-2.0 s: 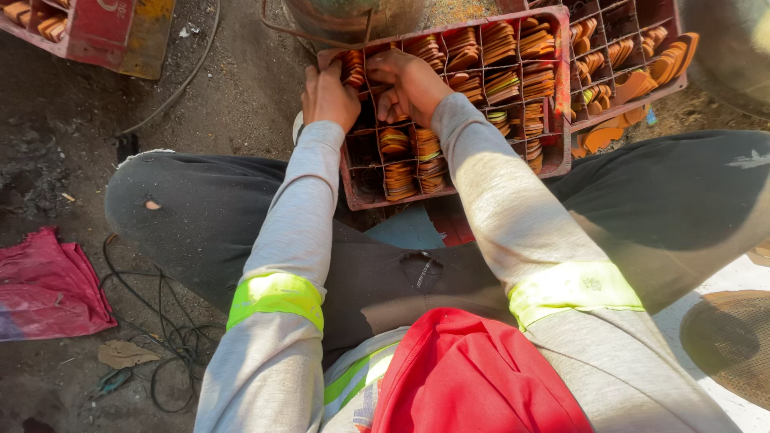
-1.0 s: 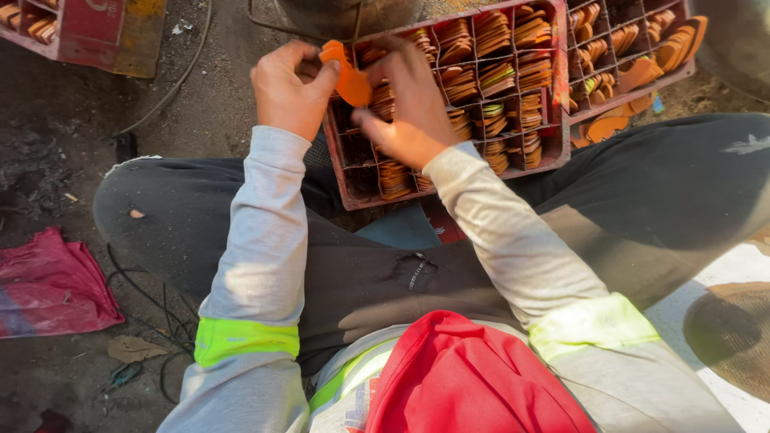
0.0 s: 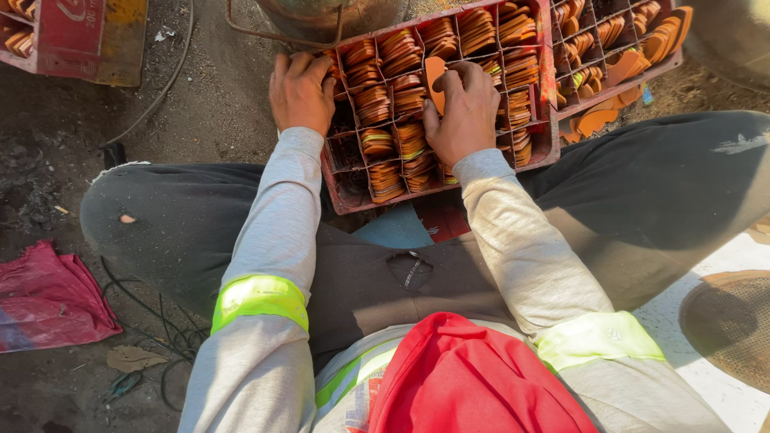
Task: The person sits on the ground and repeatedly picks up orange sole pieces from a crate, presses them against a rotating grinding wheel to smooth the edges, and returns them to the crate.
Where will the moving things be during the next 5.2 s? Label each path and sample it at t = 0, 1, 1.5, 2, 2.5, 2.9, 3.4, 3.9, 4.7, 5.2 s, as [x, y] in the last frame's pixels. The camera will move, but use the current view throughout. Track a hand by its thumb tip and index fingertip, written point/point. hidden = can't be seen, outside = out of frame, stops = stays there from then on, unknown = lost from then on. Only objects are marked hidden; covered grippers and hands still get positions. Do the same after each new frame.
stack of orange sole pieces: [324, 70] [321, 69] [321, 72] [376, 108] [429, 72] [424, 76] [419, 77] [432, 83] [428, 69] [427, 70]
small bunch of orange sole pieces: hidden hidden hidden hidden hidden hidden [319, 65] [333, 133] hidden hidden
left hand: [329, 82]/[326, 60] [320, 87]/[316, 71] [322, 80]/[309, 66] [348, 86]/[353, 75] [326, 78]/[322, 51] [327, 79]/[319, 61] [315, 74]/[311, 57] [325, 110]/[326, 94] [380, 71]/[385, 61] [397, 87]/[401, 78]
right hand: [429, 104]/[441, 86] [424, 92]/[435, 75] [383, 111]/[394, 89] [378, 143]/[393, 119] [427, 106]/[445, 78] [416, 93]/[430, 67] [398, 95]/[411, 67] [339, 177]/[353, 152] [438, 105]/[447, 83] [433, 110]/[447, 81]

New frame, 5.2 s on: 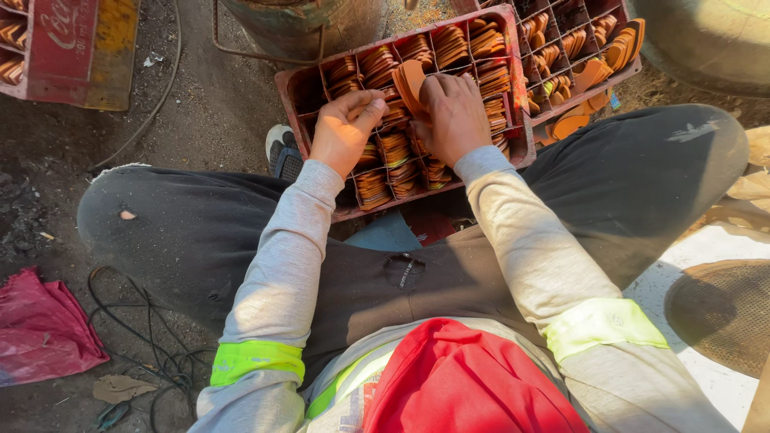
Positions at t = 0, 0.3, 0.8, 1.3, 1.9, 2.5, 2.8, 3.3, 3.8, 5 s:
stack of orange sole pieces: [409, 87] [397, 86] [392, 92] [385, 97] [385, 91] [399, 117] stops
curved orange sole piece: hidden hidden hidden hidden [386, 83] [413, 49] [385, 25] [381, 31] [386, 8] [383, 1]
left hand: [380, 103]/[384, 95] [371, 93]/[373, 86] [370, 84]/[367, 76] [363, 81]/[358, 70] [376, 97]/[376, 83] [417, 99]/[404, 61] [397, 78]/[400, 53] [391, 87]/[394, 63] [392, 65]/[397, 43] [388, 58]/[391, 44]
right hand: [417, 124]/[428, 96] [409, 116]/[412, 94] [391, 131]/[398, 101] [395, 113]/[403, 96] [388, 121]/[399, 104] [411, 75]/[422, 35] [399, 52]/outside [398, 59]/[390, 11] [404, 46]/outside [401, 44]/outside

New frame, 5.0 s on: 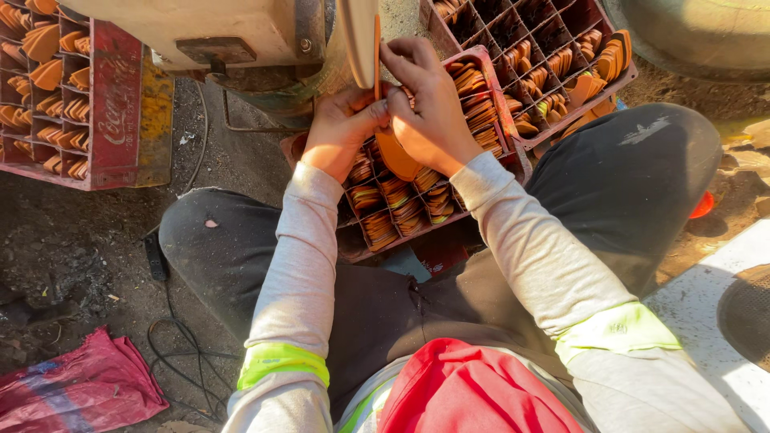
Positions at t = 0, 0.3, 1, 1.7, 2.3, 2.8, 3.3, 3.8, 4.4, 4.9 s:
curved orange sole piece: [377, 58] [398, 119] [385, 68] [392, 96] [381, 73] [382, 54] [399, 110] [455, 137] [450, 162] [451, 162]
left hand: [389, 105]/[391, 92] [419, 166]/[404, 139] [387, 111]/[396, 104] [390, 126]/[389, 119] [385, 116]/[396, 110] [392, 97]/[401, 92] [389, 137]/[374, 121] [392, 159]/[394, 134] [385, 156]/[398, 134] [364, 133]/[363, 122]
right hand: [399, 92]/[382, 47] [405, 154]/[400, 130] [404, 85]/[387, 56] [423, 119]/[399, 98] [413, 105]/[387, 65] [407, 87]/[388, 47] [439, 128]/[419, 111] [463, 112]/[458, 103] [436, 137]/[432, 103] [409, 167]/[401, 148]

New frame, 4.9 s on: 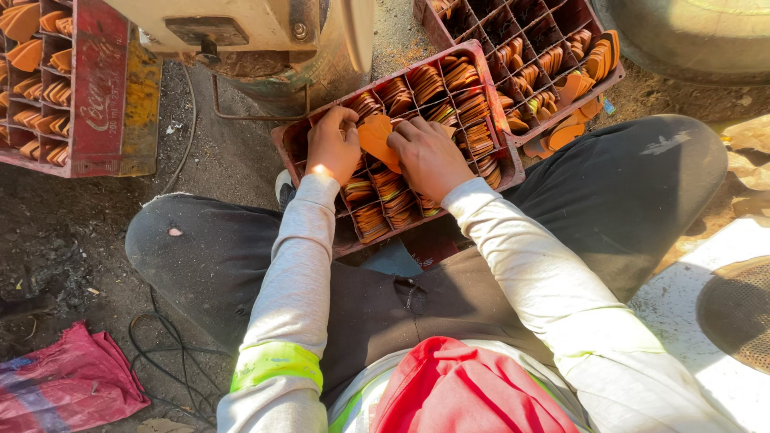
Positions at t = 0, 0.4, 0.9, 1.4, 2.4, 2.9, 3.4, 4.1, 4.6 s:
stack of orange sole pieces: [379, 141] [393, 151] stops
curved orange sole piece: [378, 136] [413, 121] [402, 100] [371, 56] [371, 81] [373, 49] [394, 108] [375, 62] [380, 100]
left hand: [355, 128]/[354, 117] [360, 109]/[364, 105] [399, 136]/[407, 127] [378, 105]/[386, 91] [382, 129]/[386, 111] [385, 101]/[389, 89] [415, 161]/[399, 138] [384, 103]/[392, 93] [387, 126]/[385, 107]
right hand: [400, 162]/[393, 143] [439, 112]/[431, 119] [418, 78]/[430, 37] [404, 80]/[373, 35] [408, 108]/[376, 67] [400, 82]/[374, 24] [403, 134]/[397, 108] [397, 79]/[377, 47] [403, 117]/[385, 105]

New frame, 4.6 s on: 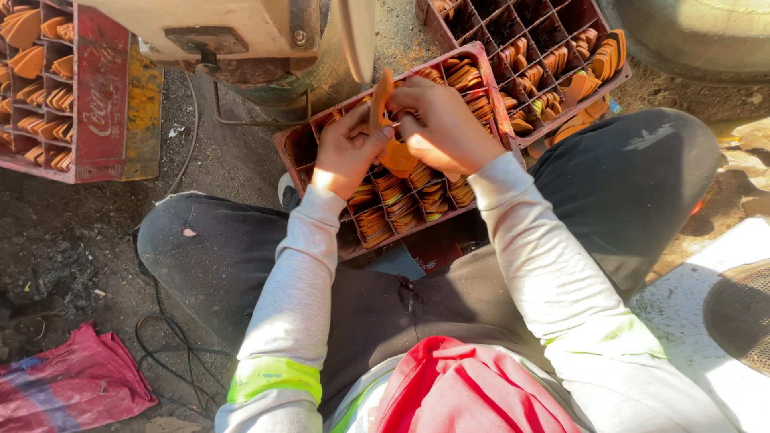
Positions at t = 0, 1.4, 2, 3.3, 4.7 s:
stack of orange sole pieces: [398, 158] [398, 158] [398, 158] [382, 142] [399, 157]
curved orange sole piece: [446, 162] [446, 162] [442, 141] hidden hidden
curved orange sole piece: [381, 101] [450, 109] [468, 110] hidden hidden
curved orange sole piece: hidden hidden hidden [382, 137] [371, 81]
left hand: [389, 127]/[387, 107] [402, 150]/[402, 122] [459, 165]/[430, 161] [352, 165]/[338, 147] [386, 130]/[386, 102]
right hand: [405, 118]/[387, 106] [451, 108]/[455, 99] [487, 106]/[474, 91] [399, 156]/[408, 134] [404, 106]/[377, 67]

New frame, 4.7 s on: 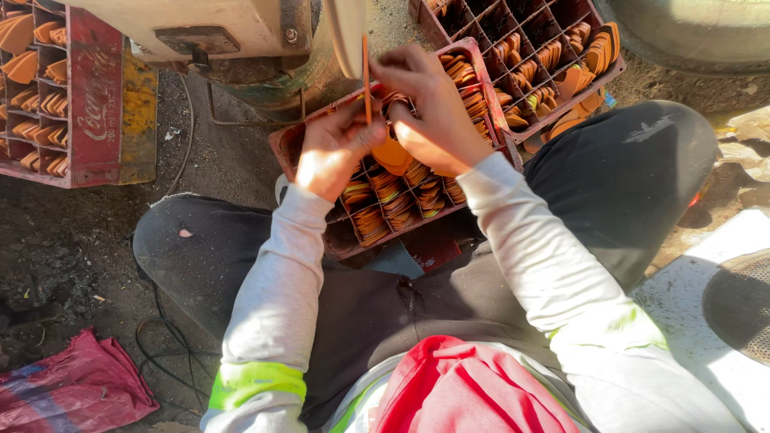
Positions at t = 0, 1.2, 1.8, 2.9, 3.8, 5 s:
curved orange sole piece: [366, 81] [389, 118] [370, 62] [370, 63] [379, 108] [439, 131]
left hand: [382, 129]/[381, 101] [418, 171]/[393, 143] [382, 102]/[390, 91] [380, 109]/[386, 98] [393, 134]/[392, 121] [378, 149]/[378, 114]
right hand: [399, 104]/[371, 66] [402, 149]/[389, 119] [396, 74]/[375, 52] [401, 94]/[372, 56] [415, 126]/[384, 94] [451, 135]/[452, 129]

